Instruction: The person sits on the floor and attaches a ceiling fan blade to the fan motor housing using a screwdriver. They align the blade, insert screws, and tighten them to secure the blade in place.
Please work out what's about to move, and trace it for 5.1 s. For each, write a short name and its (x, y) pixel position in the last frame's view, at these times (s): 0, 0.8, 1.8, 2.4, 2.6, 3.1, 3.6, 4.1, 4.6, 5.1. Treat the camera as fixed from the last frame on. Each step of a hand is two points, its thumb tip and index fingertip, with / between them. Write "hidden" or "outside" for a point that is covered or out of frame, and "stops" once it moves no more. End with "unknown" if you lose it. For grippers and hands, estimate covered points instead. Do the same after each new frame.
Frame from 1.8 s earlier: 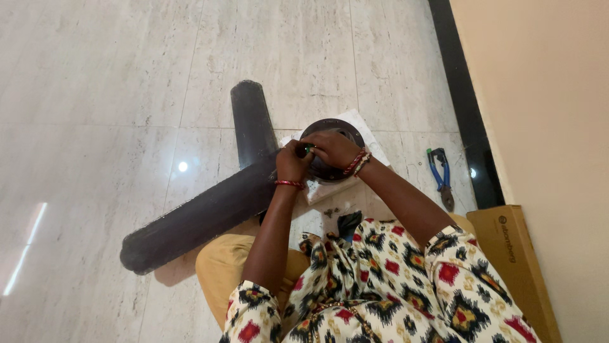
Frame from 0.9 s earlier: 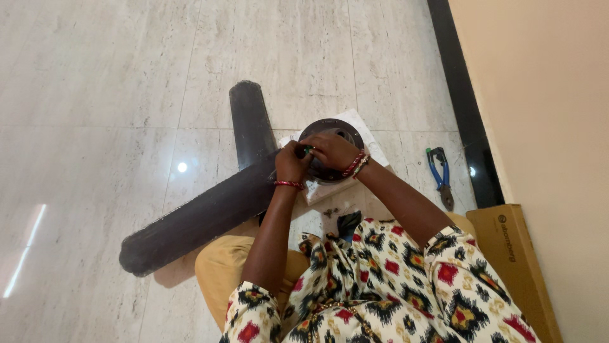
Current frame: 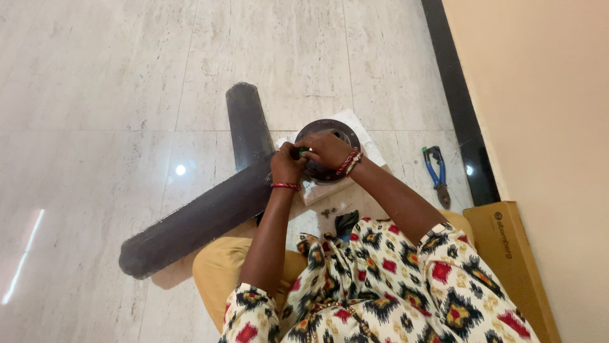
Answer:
green-handled screwdriver: (303, 151) (301, 150) (299, 140) (299, 140) (298, 139) (299, 138) (299, 140) stops
left hand: (307, 154)/(295, 151) (303, 155)/(295, 151) (298, 145)/(294, 141) (297, 145)/(293, 141) (297, 144)/(294, 141) (299, 145)/(294, 140) stops
right hand: (304, 155)/(296, 145) (304, 154)/(298, 145) (299, 144)/(296, 133) (298, 143)/(296, 133) (297, 142)/(297, 132) (297, 142)/(298, 132) (292, 146)/(299, 136) (300, 142)/(302, 138) stops

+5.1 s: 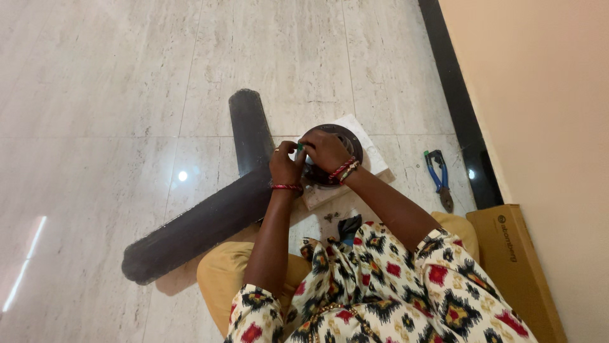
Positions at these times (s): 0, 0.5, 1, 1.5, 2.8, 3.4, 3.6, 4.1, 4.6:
left hand: (304, 150)/(295, 146) (306, 152)/(296, 146) (307, 151)/(298, 146) (307, 152)/(295, 144) (305, 151)/(294, 135) (295, 152)/(287, 140) (288, 151)/(280, 138) (300, 154)/(294, 147) (301, 153)/(295, 142)
right hand: (304, 147)/(302, 142) (296, 146)/(298, 147) (294, 140)/(295, 144) (273, 146)/(289, 157) (271, 143)/(285, 147) (292, 161)/(287, 157) (297, 153)/(290, 152) (296, 145)/(294, 141) (301, 152)/(296, 150)

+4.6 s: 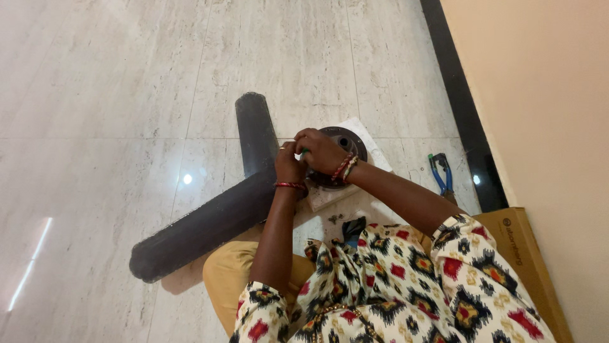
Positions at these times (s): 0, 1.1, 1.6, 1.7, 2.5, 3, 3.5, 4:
left hand: (306, 155)/(300, 144) (311, 154)/(303, 133) (309, 155)/(300, 128) (312, 157)/(299, 128) (306, 155)/(298, 133) stops

